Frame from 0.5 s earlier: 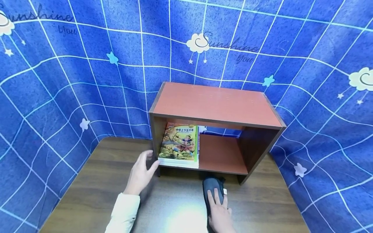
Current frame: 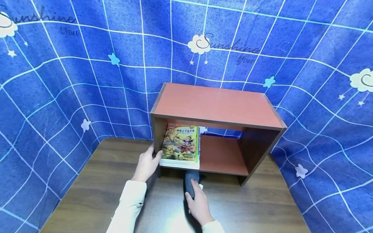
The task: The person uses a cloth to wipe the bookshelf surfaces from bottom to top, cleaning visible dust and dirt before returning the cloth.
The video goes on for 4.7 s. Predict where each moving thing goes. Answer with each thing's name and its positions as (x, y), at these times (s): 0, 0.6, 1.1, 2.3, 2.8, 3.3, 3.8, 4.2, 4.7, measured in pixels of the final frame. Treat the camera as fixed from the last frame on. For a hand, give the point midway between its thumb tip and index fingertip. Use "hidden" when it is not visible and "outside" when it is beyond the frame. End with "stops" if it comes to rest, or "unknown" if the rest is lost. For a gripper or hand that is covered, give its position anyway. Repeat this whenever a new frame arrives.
dark gray folded cloth: (192, 183) (164, 181) (161, 179) stops
right hand: (186, 186) (161, 179) (159, 177) (159, 176) stops

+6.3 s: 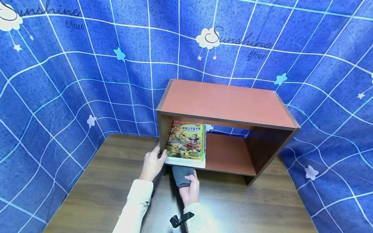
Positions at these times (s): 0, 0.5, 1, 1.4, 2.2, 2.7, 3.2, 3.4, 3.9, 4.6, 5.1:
dark gray folded cloth: (182, 175) (197, 177) (212, 179) (227, 181) (225, 181) (224, 181) (192, 177) (183, 176) (172, 174) (186, 176) (215, 179)
right hand: (184, 170) (199, 172) (214, 176) (228, 177) unknown

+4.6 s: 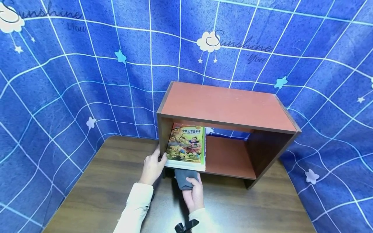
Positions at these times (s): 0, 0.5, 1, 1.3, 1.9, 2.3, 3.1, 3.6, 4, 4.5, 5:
dark gray folded cloth: (185, 179) (215, 183) (243, 187) (240, 186) (202, 181) (185, 179) (186, 183) (190, 183) (187, 186) (190, 190) (190, 190)
right hand: (188, 173) (217, 178) (244, 181) (241, 180) (203, 174) (186, 173) (187, 178) (184, 187) (178, 191) (239, 176) (264, 160)

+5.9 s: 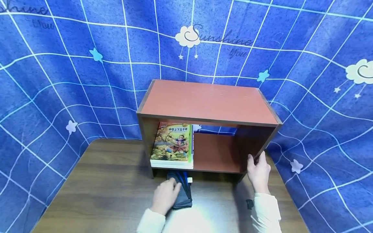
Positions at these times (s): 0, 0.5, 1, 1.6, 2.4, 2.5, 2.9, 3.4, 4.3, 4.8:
dark gray folded cloth: (181, 190) (180, 183) (219, 182) (238, 181) stops
left hand: (174, 185) (183, 187) (211, 179) (233, 179) (232, 183) (233, 181) (234, 179) (233, 183) (233, 182) (235, 179)

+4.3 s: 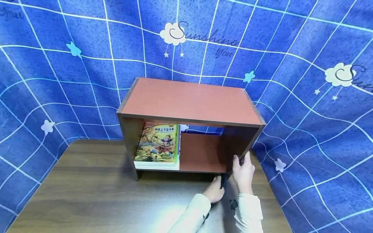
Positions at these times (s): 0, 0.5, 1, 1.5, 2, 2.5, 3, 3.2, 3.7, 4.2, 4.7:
dark gray folded cloth: (224, 181) (225, 180) (224, 180) (221, 186) (210, 175) (195, 153) (193, 153) (193, 153) (193, 159) stops
left hand: (219, 182) (221, 179) (219, 183) (216, 188) (202, 170) (197, 160) (199, 161) (200, 162) (187, 156) (124, 132) (131, 139)

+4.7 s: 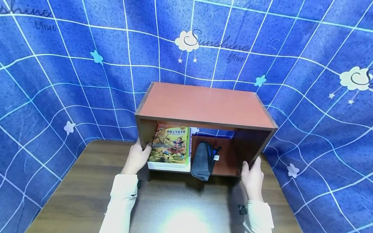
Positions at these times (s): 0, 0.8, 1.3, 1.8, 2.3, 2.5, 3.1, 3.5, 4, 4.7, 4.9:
dark gray folded cloth: (203, 161) (203, 154) (201, 150) (200, 142) (201, 142) (206, 143) (222, 148) (218, 145) (203, 147) (222, 154) (223, 153)
right hand: (246, 159) (192, 157) (191, 153) (189, 145) (191, 143) (196, 144) (212, 149) (208, 146) (192, 150) (211, 156) (215, 156)

